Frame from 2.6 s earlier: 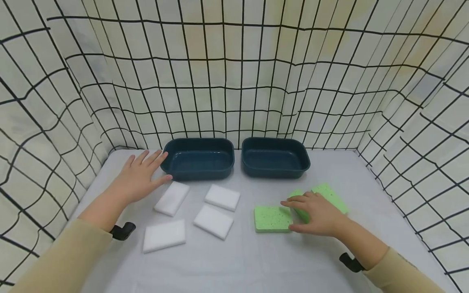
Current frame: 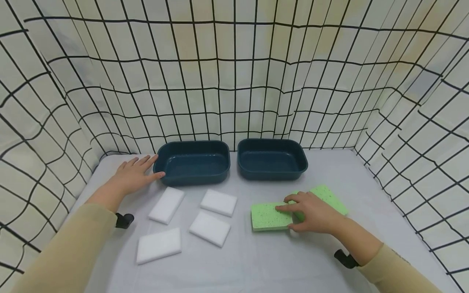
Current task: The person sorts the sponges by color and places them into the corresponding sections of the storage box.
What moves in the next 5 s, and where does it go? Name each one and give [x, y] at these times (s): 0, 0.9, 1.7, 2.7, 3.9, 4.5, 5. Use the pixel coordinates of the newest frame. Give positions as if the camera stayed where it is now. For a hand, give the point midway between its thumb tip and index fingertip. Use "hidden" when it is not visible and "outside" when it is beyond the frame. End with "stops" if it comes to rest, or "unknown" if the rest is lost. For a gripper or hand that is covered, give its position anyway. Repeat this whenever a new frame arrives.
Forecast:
green sponge: [271, 216] [267, 209] [256, 194] [238, 177] [217, 166] [200, 162] [198, 161]
right hand: [272, 217] [269, 210] [259, 196] [241, 179] [218, 167] [202, 163] [198, 162]

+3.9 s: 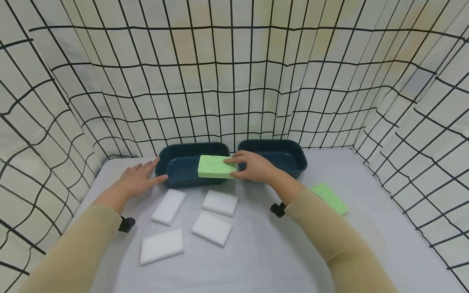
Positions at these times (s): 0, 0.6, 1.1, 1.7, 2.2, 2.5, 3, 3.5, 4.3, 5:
green sponge: [217, 167] [201, 163] [199, 163] [196, 166] stops
right hand: [219, 168] [203, 164] [198, 164] [195, 167] [194, 168] [193, 165] [196, 160] [208, 160] [239, 174] [277, 198]

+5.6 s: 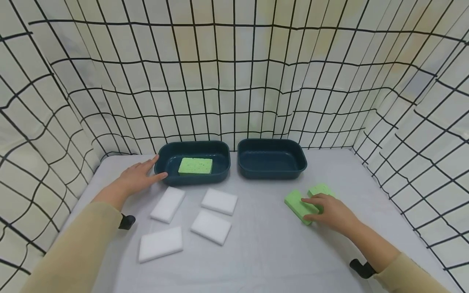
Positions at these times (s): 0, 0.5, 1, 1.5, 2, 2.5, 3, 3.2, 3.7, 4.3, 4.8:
green sponge: [300, 208] [301, 207] [300, 203] [295, 197] [282, 185] [251, 171] [222, 160] [218, 160] [214, 163] [213, 162] [209, 163]
right hand: [293, 208] [295, 214] [295, 210] [292, 203] [280, 194] [250, 179] [222, 166] [217, 164] [211, 165] [210, 163] [207, 164]

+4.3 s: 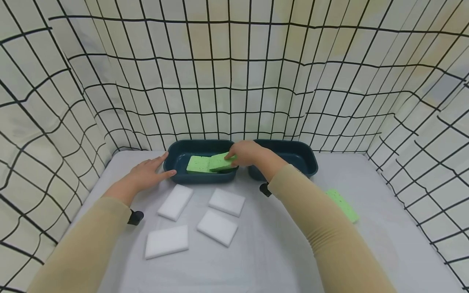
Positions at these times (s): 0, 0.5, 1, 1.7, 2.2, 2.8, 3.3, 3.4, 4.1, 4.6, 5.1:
right hand: [219, 163] [215, 163] [216, 165] [214, 166] [216, 162] [243, 166] [284, 181] [292, 185] [318, 201] [326, 210] [329, 214]

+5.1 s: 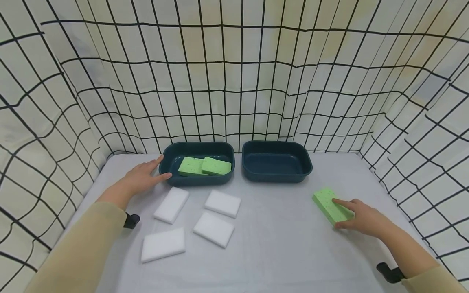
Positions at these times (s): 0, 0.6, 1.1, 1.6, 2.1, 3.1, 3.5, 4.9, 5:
green sponge: [333, 207] [332, 206] [330, 197] [323, 182] [281, 171] [202, 161] [187, 162] [183, 165] [183, 165]
right hand: [324, 213] [323, 211] [323, 204] [316, 189] [278, 178] [200, 166] [184, 166] [187, 159] [189, 159]

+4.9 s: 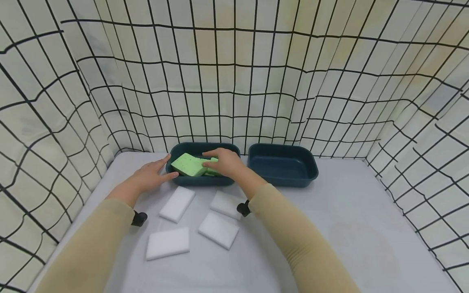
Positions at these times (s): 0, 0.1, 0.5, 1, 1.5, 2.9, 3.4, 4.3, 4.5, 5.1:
right hand: [194, 159] [196, 159] [208, 158] [236, 160] [273, 161] [298, 166] stops

